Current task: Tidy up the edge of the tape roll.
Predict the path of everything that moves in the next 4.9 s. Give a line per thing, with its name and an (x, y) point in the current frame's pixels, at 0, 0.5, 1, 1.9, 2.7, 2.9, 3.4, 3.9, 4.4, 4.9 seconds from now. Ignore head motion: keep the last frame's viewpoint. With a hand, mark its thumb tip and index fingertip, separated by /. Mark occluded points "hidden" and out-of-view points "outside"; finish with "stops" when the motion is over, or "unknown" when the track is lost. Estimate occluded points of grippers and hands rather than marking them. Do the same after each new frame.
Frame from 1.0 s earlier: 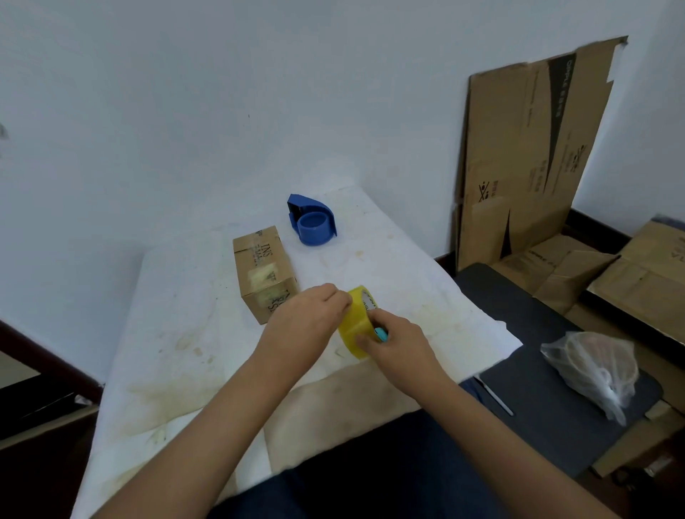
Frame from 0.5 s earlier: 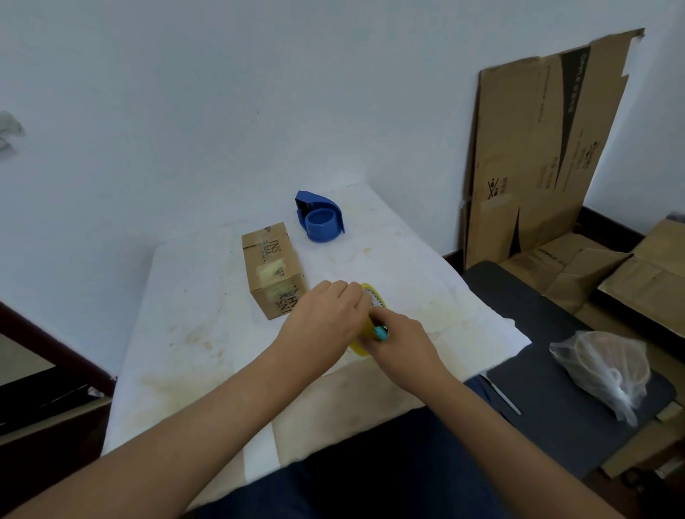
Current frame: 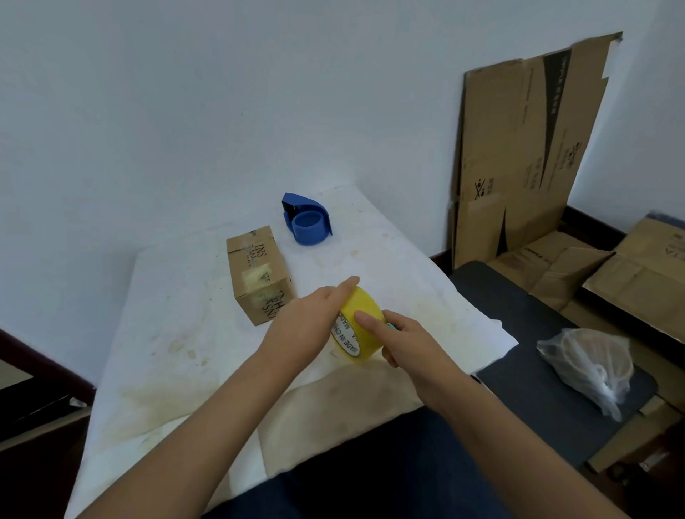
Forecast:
teal utility knife: (390, 329) (382, 345) (386, 335) (389, 332) (386, 329) (392, 328) (394, 326) (394, 324) (397, 302) (403, 297)
left hand: (330, 307)/(354, 269) (321, 300)/(344, 262) (325, 302)/(350, 262) (344, 313)/(344, 305) (334, 323)/(338, 315) (351, 314)/(347, 317) (353, 305)/(355, 310) (358, 314)/(360, 319) (356, 290)/(355, 294) (353, 292)/(346, 290)
right hand: (358, 311)/(359, 332) (352, 321)/(352, 327) (363, 333)/(363, 332) (360, 327)/(361, 317) (361, 321)/(361, 312) (364, 320)/(365, 311) (365, 314)/(368, 307) (363, 311)/(370, 297) (364, 294)/(363, 295) (371, 289)/(380, 280)

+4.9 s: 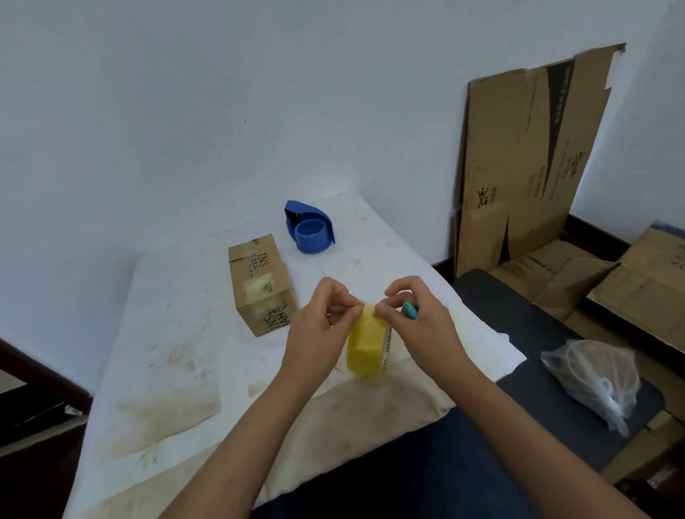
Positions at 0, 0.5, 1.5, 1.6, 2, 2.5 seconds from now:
yellow tape roll: (368, 341) (369, 343) (371, 340) (372, 334) (378, 336) (365, 300)
teal utility knife: (410, 310) (406, 311) (405, 323) (407, 323) (401, 316) (365, 321)
left hand: (359, 305)/(351, 303) (360, 312)/(365, 301) (358, 305)/(363, 308) (358, 309)/(362, 306) (354, 315)/(358, 310) (272, 317)/(283, 313)
right hand: (377, 302)/(385, 293) (378, 307)/(368, 303) (370, 320)/(369, 326) (369, 320)/(369, 320) (366, 308)/(375, 328) (350, 318)/(358, 308)

